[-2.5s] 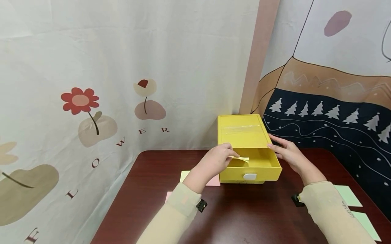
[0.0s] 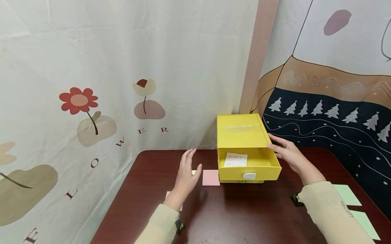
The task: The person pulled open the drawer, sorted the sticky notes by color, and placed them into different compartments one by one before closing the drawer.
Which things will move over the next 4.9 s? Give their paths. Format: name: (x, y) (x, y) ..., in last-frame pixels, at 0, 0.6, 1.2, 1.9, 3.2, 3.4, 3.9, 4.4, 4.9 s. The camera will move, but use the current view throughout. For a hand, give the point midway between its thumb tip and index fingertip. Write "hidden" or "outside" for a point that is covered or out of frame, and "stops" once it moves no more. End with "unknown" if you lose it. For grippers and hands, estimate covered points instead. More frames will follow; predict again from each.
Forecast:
left hand: (193, 157) (188, 164) (185, 171) (185, 174) (185, 180) (184, 179) (184, 176) (182, 172) (182, 171)

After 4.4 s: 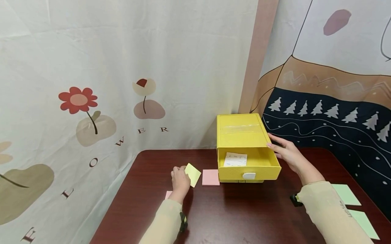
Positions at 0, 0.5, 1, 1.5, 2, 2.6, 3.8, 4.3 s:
plain yellow sticky note pad: (192, 174) (192, 174) (191, 170) (192, 166) (194, 162) (194, 159) (204, 151) (211, 151)
left hand: (181, 171) (182, 171) (183, 170) (184, 167) (186, 165) (186, 163) (194, 157) (202, 157)

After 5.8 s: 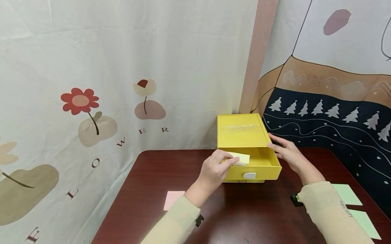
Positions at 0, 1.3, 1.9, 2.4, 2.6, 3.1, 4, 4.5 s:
plain yellow sticky note pad: (239, 159) (247, 155) (247, 154) (246, 153) (246, 154) (243, 156) (238, 156) (238, 156)
left hand: (230, 160) (236, 156) (237, 153) (236, 152) (235, 154) (233, 156) (234, 156) (226, 157)

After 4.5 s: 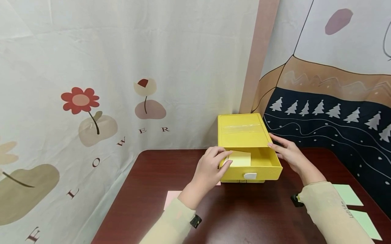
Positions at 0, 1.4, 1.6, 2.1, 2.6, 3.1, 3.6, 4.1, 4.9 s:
yellow drawer with white handle: (250, 171) (250, 170) (250, 169) (250, 169) (249, 166) (248, 164) (248, 160) (247, 158) (246, 156)
left hand: (227, 158) (223, 168) (223, 168) (223, 168) (223, 164) (223, 161) (222, 157) (222, 154) (220, 151)

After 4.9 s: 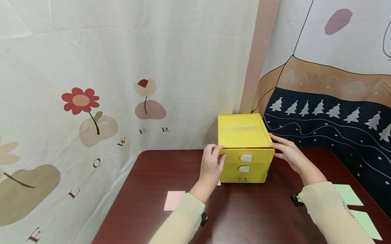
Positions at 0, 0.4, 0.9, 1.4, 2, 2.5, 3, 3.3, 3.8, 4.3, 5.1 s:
left hand: (220, 151) (220, 149) (219, 148) (219, 151) (223, 162) (234, 174) (240, 176) (241, 172) (240, 169) (240, 169) (241, 173)

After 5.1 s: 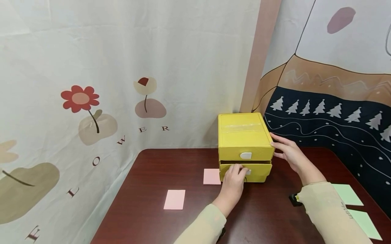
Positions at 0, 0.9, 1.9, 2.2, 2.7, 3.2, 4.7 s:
yellow drawer with white handle: (248, 169) (248, 171) (247, 176) (248, 178) (249, 180) stops
left hand: (241, 172) (243, 176) (243, 182) (243, 184) (244, 187) (246, 189) (246, 194)

